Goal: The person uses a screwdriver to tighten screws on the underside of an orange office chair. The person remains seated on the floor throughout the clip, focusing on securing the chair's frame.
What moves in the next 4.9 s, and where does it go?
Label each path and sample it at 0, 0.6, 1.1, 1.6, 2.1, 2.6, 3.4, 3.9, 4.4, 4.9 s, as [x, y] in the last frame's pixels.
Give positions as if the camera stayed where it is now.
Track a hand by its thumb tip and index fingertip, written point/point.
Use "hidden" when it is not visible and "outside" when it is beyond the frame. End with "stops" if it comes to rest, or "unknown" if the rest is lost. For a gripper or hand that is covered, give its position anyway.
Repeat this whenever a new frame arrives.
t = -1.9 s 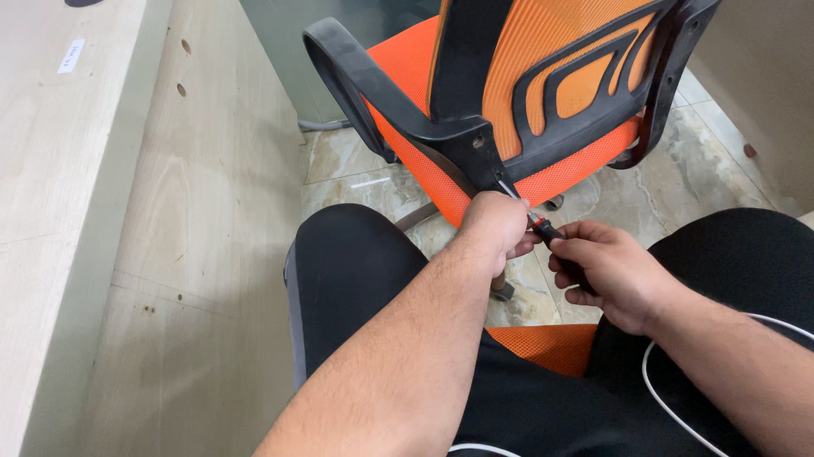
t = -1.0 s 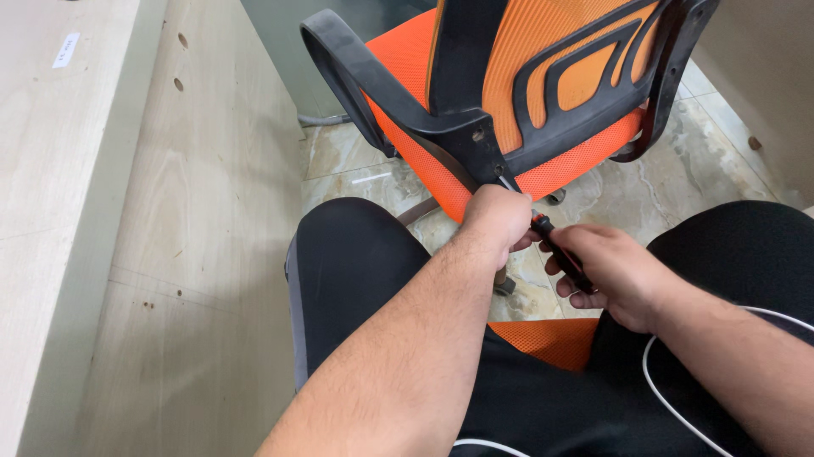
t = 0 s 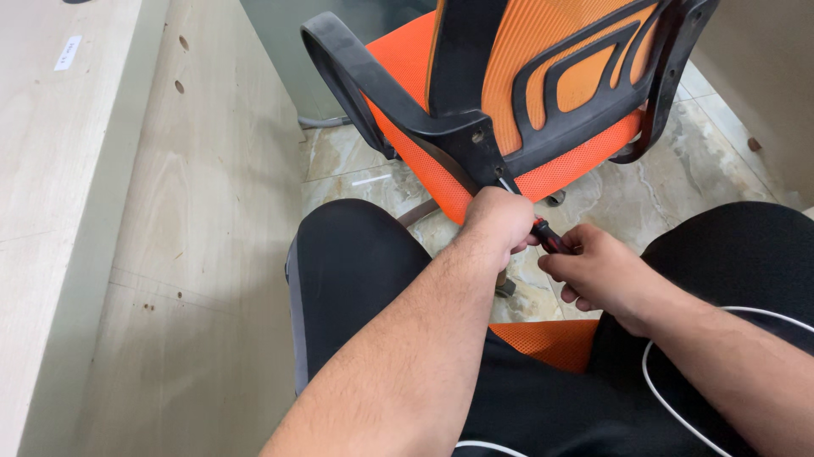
right hand: [543, 259]/[550, 259] [550, 250]/[547, 256] [547, 242]/[549, 254] [555, 241]/[546, 255] [557, 242]/[545, 251] [559, 239]/[548, 248] [546, 262]/[552, 262] [544, 265]/[552, 261] [541, 259]/[553, 261] [541, 258]/[550, 263]

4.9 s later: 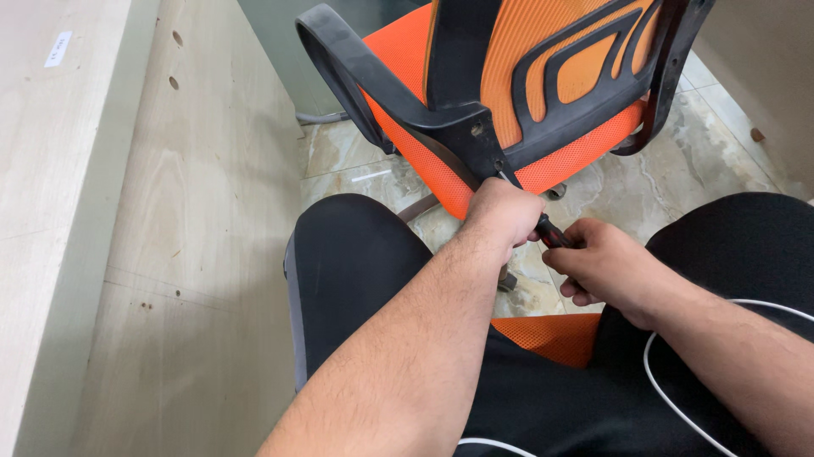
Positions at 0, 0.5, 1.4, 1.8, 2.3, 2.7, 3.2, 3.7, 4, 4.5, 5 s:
left hand: [535, 207]/[534, 216] [530, 205]/[534, 212] [538, 206]/[542, 215] [539, 200]/[549, 203] [555, 202]/[540, 206] [557, 206]/[554, 215] [532, 195]/[543, 200] [545, 203]/[542, 208] [548, 198]/[531, 206] [556, 211]/[520, 193] [561, 205]/[541, 226]
right hand: [544, 252]/[553, 257] [546, 252]/[552, 257] [546, 260]/[558, 259] [558, 236]/[553, 254] [560, 238]/[551, 255] [558, 235]/[552, 253] [571, 228]/[553, 248] [566, 236]/[552, 248] [550, 244]/[548, 250] [564, 234]/[550, 251] [562, 227]/[555, 246]

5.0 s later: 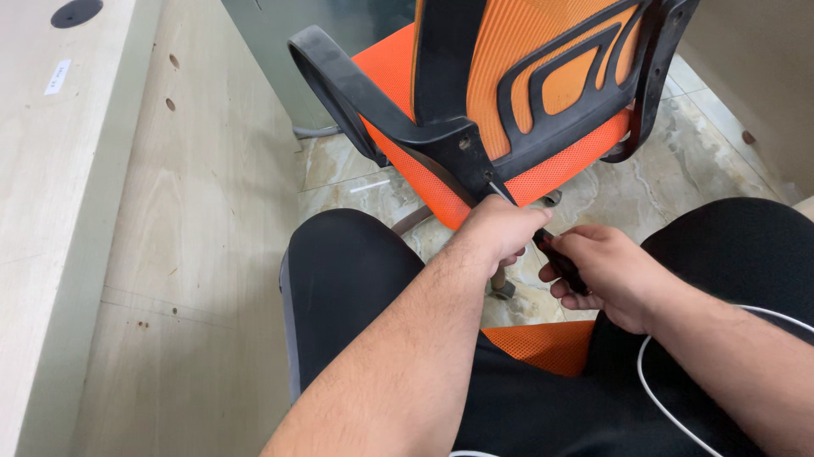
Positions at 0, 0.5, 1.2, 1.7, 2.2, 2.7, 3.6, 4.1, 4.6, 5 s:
left hand: [550, 213]/[530, 234] [546, 218]/[536, 230] [548, 210]/[545, 225] [542, 208]/[535, 219] [546, 209]/[531, 214] [541, 212]/[520, 211] [544, 209]/[534, 222] [542, 211]/[530, 226] [542, 212]/[524, 228] [542, 212]/[533, 223]
right hand: [550, 236]/[544, 254] [546, 241]/[542, 256] [550, 234]/[546, 255] [541, 240]/[541, 256] [536, 248]/[549, 255] [534, 256]/[546, 260] [536, 251]/[547, 261] [534, 258]/[541, 264] [537, 254]/[540, 258] [551, 235]/[542, 254]

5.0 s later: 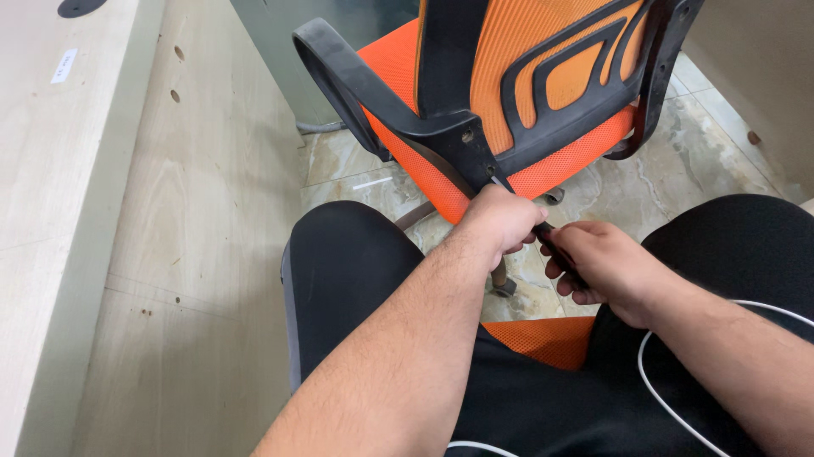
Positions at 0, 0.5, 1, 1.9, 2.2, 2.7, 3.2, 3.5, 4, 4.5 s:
left hand: [544, 211]/[536, 222] [549, 205]/[544, 212] [522, 203]/[532, 209] [516, 207]/[523, 215] [514, 203]/[518, 211] [513, 207]/[515, 210] [517, 208]/[517, 206] [516, 205]/[521, 213] [529, 198]/[529, 206] [543, 202]/[531, 210]
right hand: [553, 234]/[544, 253] [562, 229]/[548, 247] [563, 231]/[545, 246] [551, 232]/[541, 250] [540, 244]/[548, 253] [527, 230]/[534, 254] [536, 228]/[537, 248] [530, 245]/[538, 248] [541, 221]/[524, 236] [555, 222]/[538, 240]

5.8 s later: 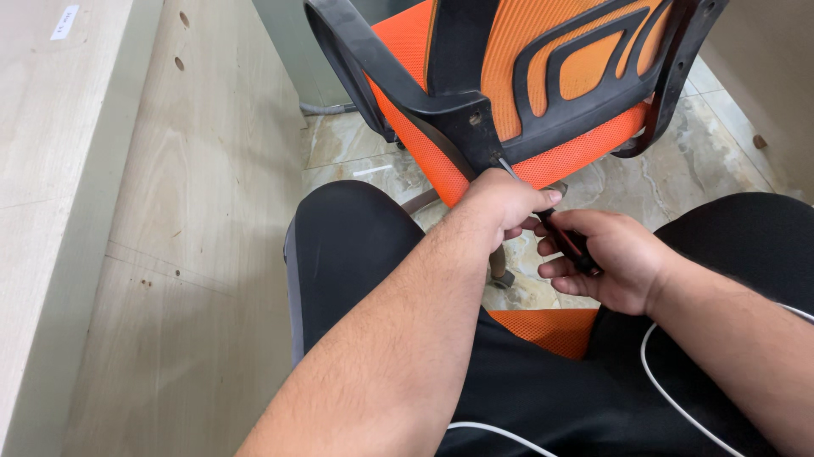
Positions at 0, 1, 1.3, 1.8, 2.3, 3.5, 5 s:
left hand: [562, 196]/[547, 203] [557, 197]/[541, 207] [558, 197]/[530, 206] [555, 196]/[545, 202] [554, 198]/[535, 207] [562, 192]/[542, 208] [549, 196]/[545, 209]
right hand: [557, 212]/[535, 231] [558, 216]/[538, 237] [550, 223]/[543, 235] [560, 202]/[547, 235] [551, 199]/[543, 246] [550, 207]/[547, 246] [551, 209]/[541, 241]

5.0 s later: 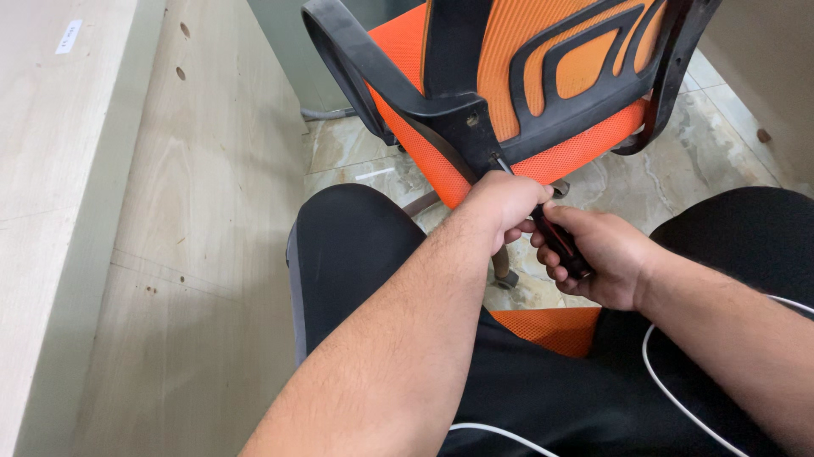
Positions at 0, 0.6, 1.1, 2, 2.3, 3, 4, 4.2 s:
right hand: [549, 207]/[540, 240] [546, 215]/[535, 239] [545, 213]/[534, 238] [550, 222]/[543, 238] [542, 234]/[547, 242] [558, 216]/[541, 233] [557, 218]/[545, 238] [541, 228]/[544, 244]

